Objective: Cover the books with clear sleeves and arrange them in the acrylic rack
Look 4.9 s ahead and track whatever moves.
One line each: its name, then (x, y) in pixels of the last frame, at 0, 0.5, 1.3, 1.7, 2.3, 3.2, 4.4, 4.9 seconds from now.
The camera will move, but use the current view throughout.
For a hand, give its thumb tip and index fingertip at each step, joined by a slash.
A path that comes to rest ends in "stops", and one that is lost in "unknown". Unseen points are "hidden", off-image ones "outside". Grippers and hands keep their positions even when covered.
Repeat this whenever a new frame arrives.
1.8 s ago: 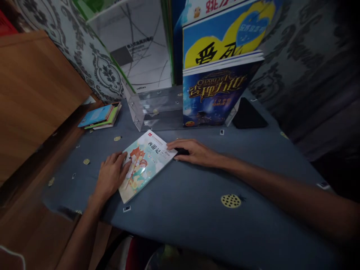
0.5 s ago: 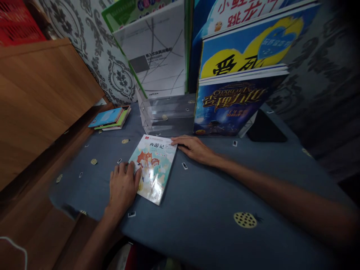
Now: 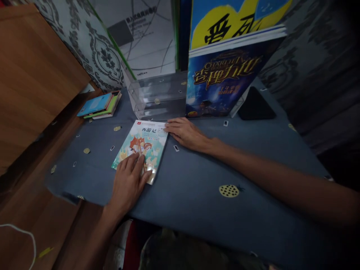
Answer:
white and green Journey to the West book: (142, 148) (144, 147) (137, 156) (139, 155) (138, 159) (166, 148) (166, 149) (153, 132)
left hand: (148, 168)/(145, 154) (153, 183)/(149, 159) (143, 175)/(147, 166) (131, 160)/(134, 154) unknown
right hand: (169, 133)/(161, 133) (158, 182)/(148, 182) (161, 166)/(150, 163) (158, 169)/(150, 165) (157, 166)/(152, 163) (176, 124)/(166, 129) (189, 117)/(174, 124) (178, 129)/(167, 132)

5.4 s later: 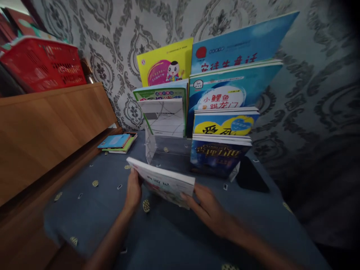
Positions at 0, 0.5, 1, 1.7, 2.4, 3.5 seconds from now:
white and green Journey to the West book: (162, 187) (153, 209) (157, 200) (157, 202) (159, 203) (166, 210)
left hand: (135, 165)/(143, 172) (158, 172)/(156, 180) (183, 219)/(179, 201) (175, 213)/(177, 203) outside/(163, 220) (170, 254)/(170, 235)
right hand: (180, 194)/(172, 193) (184, 198)/(177, 201) (185, 198)/(184, 204) (191, 189)/(185, 202) (186, 190)/(186, 190) (175, 217)/(170, 218)

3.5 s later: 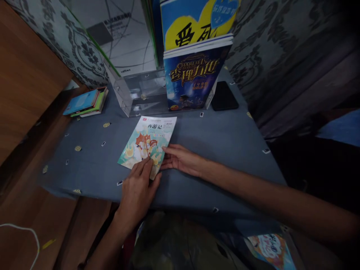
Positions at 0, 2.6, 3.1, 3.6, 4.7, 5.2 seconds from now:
white and green Journey to the West book: (148, 145) (134, 122) (134, 122) (132, 117) outside outside
left hand: (156, 171)/(155, 160) (93, 107)/(109, 103) (93, 108)/(110, 105) (94, 105)/(111, 110) outside (71, 12)/outside
right hand: (158, 147)/(154, 150) (153, 120)/(138, 104) (151, 118)/(137, 102) (149, 112)/(143, 104) outside unknown

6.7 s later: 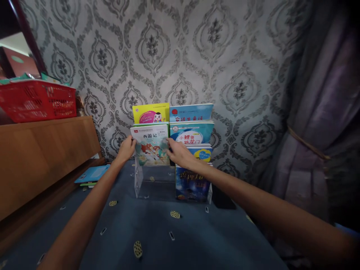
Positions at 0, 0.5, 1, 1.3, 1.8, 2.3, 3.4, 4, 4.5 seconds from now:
left hand: (135, 140)/(135, 142) (138, 140)/(138, 141) (139, 141)/(141, 136) (138, 142)/(139, 138) (137, 144)/(137, 145) (136, 144)/(138, 145) (135, 145)/(137, 147) (138, 140)/(138, 130) (167, 125)/(166, 117)
right hand: (167, 150)/(163, 140) (167, 151)/(163, 143) (164, 151)/(161, 144) (162, 154)/(162, 143) (160, 156)/(161, 147) (160, 159)/(162, 153) (159, 162)/(158, 160) (161, 166)/(163, 154) (162, 203)/(158, 188)

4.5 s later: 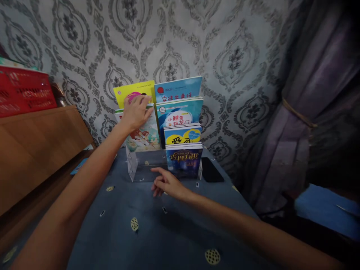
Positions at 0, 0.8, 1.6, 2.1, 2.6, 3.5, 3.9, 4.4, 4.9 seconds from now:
thin light blue booklet: (78, 167) (78, 167) (78, 167) (86, 164) (89, 163) (89, 164) (89, 166) (88, 168) (89, 190)
left hand: (152, 107)/(151, 98) (156, 108)/(155, 104) (184, 231)/(189, 210) (106, 165)/(102, 160) (105, 168)/(102, 166) (99, 170)/(99, 170) (94, 178)/(94, 173) (93, 179)/(94, 171) (97, 203)/(101, 197)
right hand: (153, 184)/(149, 171) (157, 188)/(153, 181) (133, 188)/(131, 188) (137, 190)/(135, 189) stops

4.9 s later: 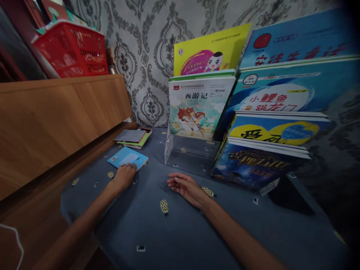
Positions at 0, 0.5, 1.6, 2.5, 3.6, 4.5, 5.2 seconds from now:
thin light blue booklet: (128, 159) (129, 164) (151, 192) (212, 239) (215, 240) (221, 245) (214, 227)
left hand: (131, 172)/(134, 168) (126, 155)/(122, 154) (149, 172)/(148, 166) (192, 191)/(199, 188) (200, 204)/(204, 195) (199, 206)/(219, 200) (189, 199)/(203, 194)
right hand: (172, 178)/(170, 176) (172, 179)/(169, 176) (170, 200)/(162, 196) (207, 213)/(197, 204) (210, 209)/(202, 200) (226, 192)/(217, 190) (223, 201)/(212, 193)

